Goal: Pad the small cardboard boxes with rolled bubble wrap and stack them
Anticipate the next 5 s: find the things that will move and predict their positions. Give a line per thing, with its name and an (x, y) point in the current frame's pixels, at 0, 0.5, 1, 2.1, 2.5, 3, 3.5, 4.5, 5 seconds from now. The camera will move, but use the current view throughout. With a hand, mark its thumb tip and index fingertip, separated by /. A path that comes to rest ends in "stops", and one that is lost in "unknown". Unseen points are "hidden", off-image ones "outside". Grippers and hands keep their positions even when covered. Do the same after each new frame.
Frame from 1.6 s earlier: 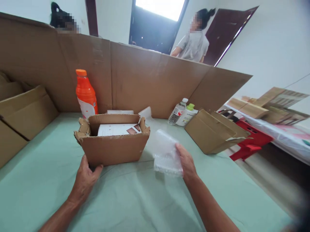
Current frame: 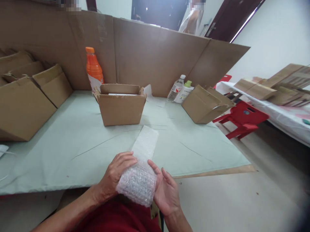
small cardboard box with white carton: (121, 105) (121, 105) (121, 105) (121, 105) (121, 105) (121, 105) (118, 108) (115, 115) (119, 115)
bubble wrap strip: (139, 171) (141, 154) (140, 156) (136, 156) (135, 160) (145, 152) (159, 130) (93, 114) (94, 111)
left hand: (133, 172)/(138, 160) (132, 161)/(133, 144) (126, 165)/(133, 155) (127, 158)/(122, 145) (134, 166)/(129, 144) (119, 131)/(120, 114) (101, 114)/(109, 103) (97, 130)/(83, 116) (96, 132)/(87, 119)
right hand: (161, 166)/(149, 162) (152, 188)/(152, 174) (147, 171)/(143, 167) (142, 163)/(140, 157) (138, 163)/(139, 154) (149, 150)/(150, 150) (165, 127)/(169, 120) (94, 106)/(87, 114) (143, 94)/(141, 91)

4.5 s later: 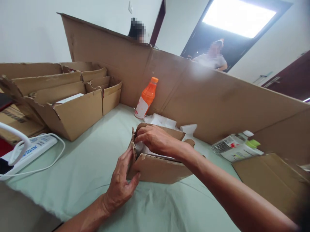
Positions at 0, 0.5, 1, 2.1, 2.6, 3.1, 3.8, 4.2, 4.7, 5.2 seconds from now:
small cardboard box with white carton: (160, 158) (163, 159) (154, 159) outside outside stops
small cardboard box with white carton: (70, 111) (70, 111) (70, 111) (70, 111) (70, 111) (70, 111) (73, 107) (102, 123) (151, 151) (143, 143)
left hand: (137, 170)/(133, 150) (134, 171)/(132, 153) (142, 171)/(135, 157) unknown
right hand: (144, 140)/(134, 147) (220, 161)/(216, 154) (186, 195)/(190, 176) outside outside (163, 201)/(159, 185) (92, 103)/(81, 92) (123, 115)/(118, 116) (216, 173)/(218, 164) (161, 184)/(163, 161)

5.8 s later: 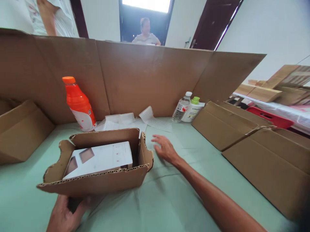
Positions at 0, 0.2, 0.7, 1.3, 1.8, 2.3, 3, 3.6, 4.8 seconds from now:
small cardboard box with white carton: (99, 164) (96, 166) (102, 165) (100, 179) stops
bubble wrap strip: (153, 120) (154, 119) (169, 154) (168, 193) (168, 225) (164, 223) outside outside outside
left hand: (86, 191)/(79, 179) (85, 191)/(79, 181) (86, 192)/(82, 180) outside outside/(152, 219) outside outside outside outside/(86, 226)
right hand: (157, 147)/(151, 141) (161, 131)/(161, 127) (177, 185)/(176, 189) outside outside outside outside outside outside

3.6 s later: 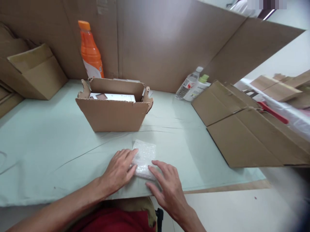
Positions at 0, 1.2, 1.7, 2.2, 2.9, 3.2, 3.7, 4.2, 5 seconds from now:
small cardboard box with white carton: (115, 106) (115, 106) (117, 122) (112, 127) (114, 125) (112, 126) (115, 126) (112, 129) (179, 142)
bubble wrap strip: (144, 159) (152, 161) (193, 129) (144, 118) (144, 122) (144, 125) (141, 124) (140, 123) (203, 151)
left hand: (133, 164)/(138, 152) (112, 126)/(115, 104) (93, 126)/(103, 128) (88, 138)/(100, 138) (91, 138)/(102, 138) (92, 138)/(102, 138) (93, 137)/(103, 136) (77, 155)/(70, 141) (144, 140)/(143, 138)
right hand: (150, 176)/(147, 167) (155, 161)/(155, 162) (196, 130)/(203, 121) (160, 105)/(152, 115) (145, 113)/(145, 118) (148, 121)/(140, 123) (141, 112)/(142, 118) (147, 148)/(150, 130) (190, 171)/(188, 154)

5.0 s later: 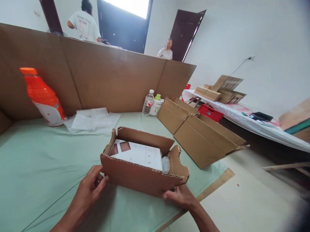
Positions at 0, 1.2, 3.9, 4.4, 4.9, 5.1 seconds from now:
small cardboard box with white carton: (143, 163) (167, 117) (160, 116) stops
small cardboard box with red packet: hidden hidden (9, 172) (44, 138) stops
bubble wrap strip: (90, 122) (90, 122) (90, 122) (90, 122) (101, 142) (102, 157)
left hand: (108, 173)/(109, 169) (158, 134)/(156, 123) unknown
right hand: (161, 191)/(158, 171) (165, 145)/(168, 135) (75, 190)/(73, 165) (108, 129)/(105, 122) (115, 149)/(112, 148) (117, 166)/(115, 163)

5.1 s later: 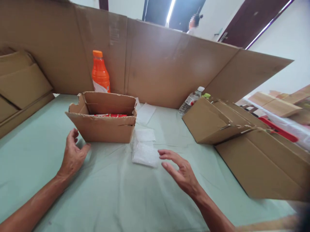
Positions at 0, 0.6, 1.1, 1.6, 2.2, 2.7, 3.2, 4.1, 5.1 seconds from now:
bubble wrap strip: (145, 148) (144, 149) (141, 179) (141, 185) (139, 176) (139, 171) (138, 170) (138, 191) (135, 201)
left hand: (91, 142)/(78, 128) (123, 182)/(130, 161) (129, 188)/(138, 165) (127, 215)/(142, 210) (125, 186)/(138, 174) (123, 205)/(135, 190) (127, 184)/(132, 173) (125, 200)/(135, 183) (128, 201)/(127, 170)
right hand: (161, 163)/(157, 158) (150, 160)/(149, 149) (150, 184)/(147, 179) (146, 153)/(144, 155) (160, 174)/(157, 165) (147, 196)/(141, 193) (147, 198)/(141, 190) (148, 202)/(142, 191) (144, 205)/(142, 182)

